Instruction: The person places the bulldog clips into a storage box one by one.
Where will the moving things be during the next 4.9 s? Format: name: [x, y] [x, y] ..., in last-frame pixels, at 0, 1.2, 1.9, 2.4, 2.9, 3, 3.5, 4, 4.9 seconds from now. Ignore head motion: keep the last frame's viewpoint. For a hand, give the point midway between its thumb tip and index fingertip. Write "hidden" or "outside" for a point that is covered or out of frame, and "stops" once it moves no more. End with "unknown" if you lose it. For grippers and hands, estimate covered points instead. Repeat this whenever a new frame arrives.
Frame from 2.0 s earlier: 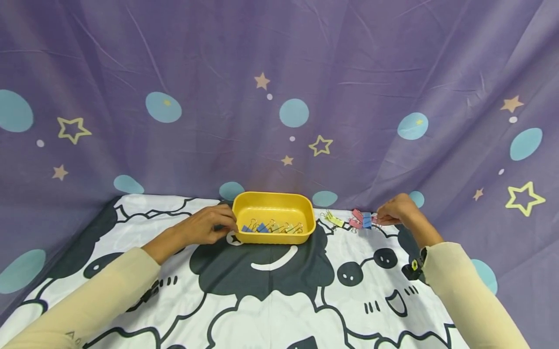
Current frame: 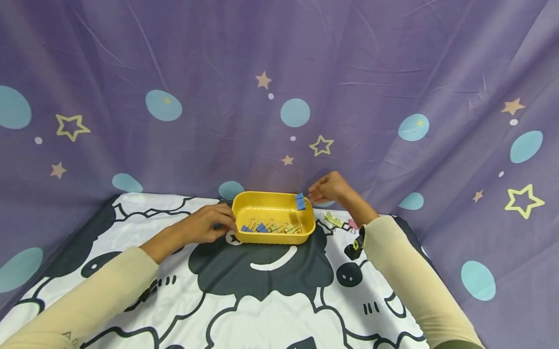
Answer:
blue binder clip: [300, 202] [261, 208] [244, 219] stops
right hand: [304, 194] [261, 199] [245, 208] [257, 202] [266, 201] [268, 200] [282, 200] [297, 201] [323, 209]

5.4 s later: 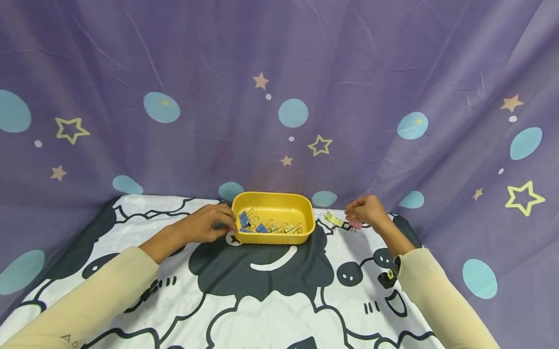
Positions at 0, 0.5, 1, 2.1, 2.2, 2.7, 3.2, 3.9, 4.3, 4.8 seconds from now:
pink binder clip: [377, 221] [377, 221] [377, 221] [377, 221] [377, 221] [376, 220] [374, 222] [376, 222] [376, 217] [369, 210]
right hand: [340, 212] [351, 211] [363, 214] [375, 217] [374, 217] [374, 218] [376, 219] [380, 221] [378, 217] [372, 207]

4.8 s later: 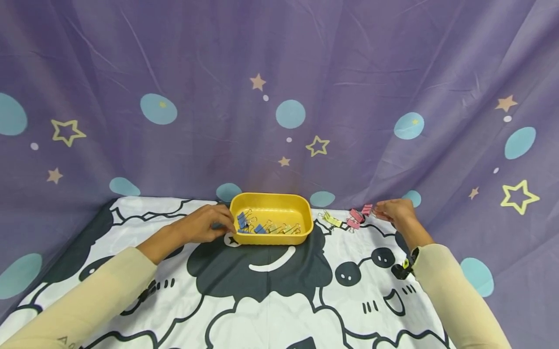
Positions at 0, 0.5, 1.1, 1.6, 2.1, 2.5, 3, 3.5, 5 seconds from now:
pink binder clip: [367, 209] [356, 208] [343, 208] [332, 205] [323, 201] [315, 199] [306, 197] [297, 201] [266, 213]
right hand: [369, 207] [359, 202] [347, 202] [336, 199] [327, 196] [319, 195] [309, 192] [300, 194] [265, 204]

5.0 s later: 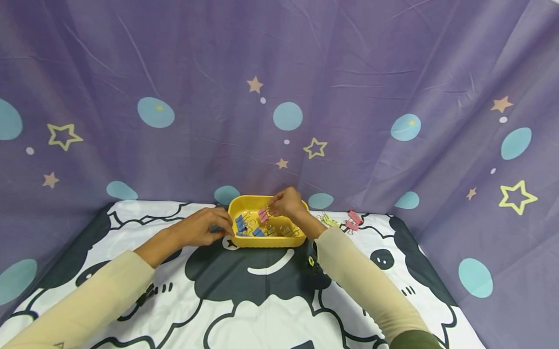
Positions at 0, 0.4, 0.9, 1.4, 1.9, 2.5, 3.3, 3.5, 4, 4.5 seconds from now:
pink binder clip: [264, 215] [252, 219] [249, 223] stops
right hand: [263, 207] [250, 210] [253, 208] [259, 207] [267, 203] [279, 203] [299, 202] [305, 204] [319, 216] [328, 223]

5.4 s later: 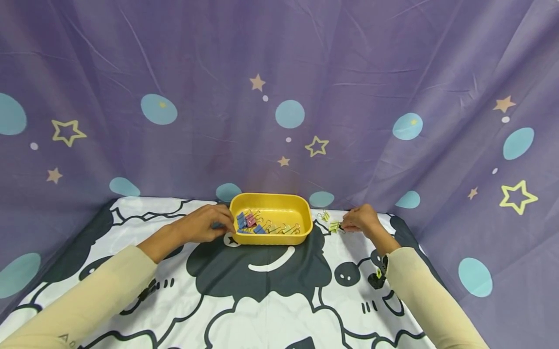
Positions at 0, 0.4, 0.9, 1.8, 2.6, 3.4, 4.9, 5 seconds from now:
yellow binder clip: [334, 227] [332, 227] [333, 225] [326, 209] [310, 200] [288, 206] [266, 214] [265, 214]
right hand: [336, 221] [334, 223] [335, 221] [329, 205] [313, 193] [290, 200] [265, 205] [263, 206]

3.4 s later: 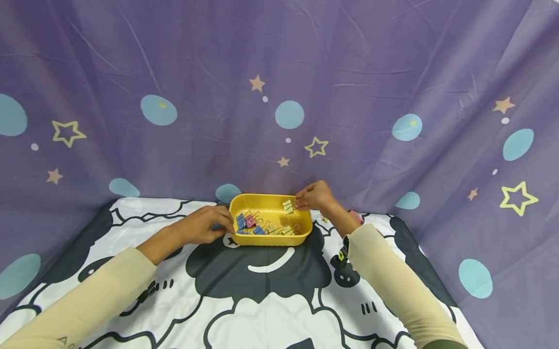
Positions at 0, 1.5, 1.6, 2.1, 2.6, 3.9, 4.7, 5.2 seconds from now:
yellow binder clip: [287, 207] [266, 214] [264, 215] [262, 219] stops
right hand: [290, 200] [264, 206] [262, 207] [267, 207] [272, 207] [303, 201] [325, 212] [339, 221]

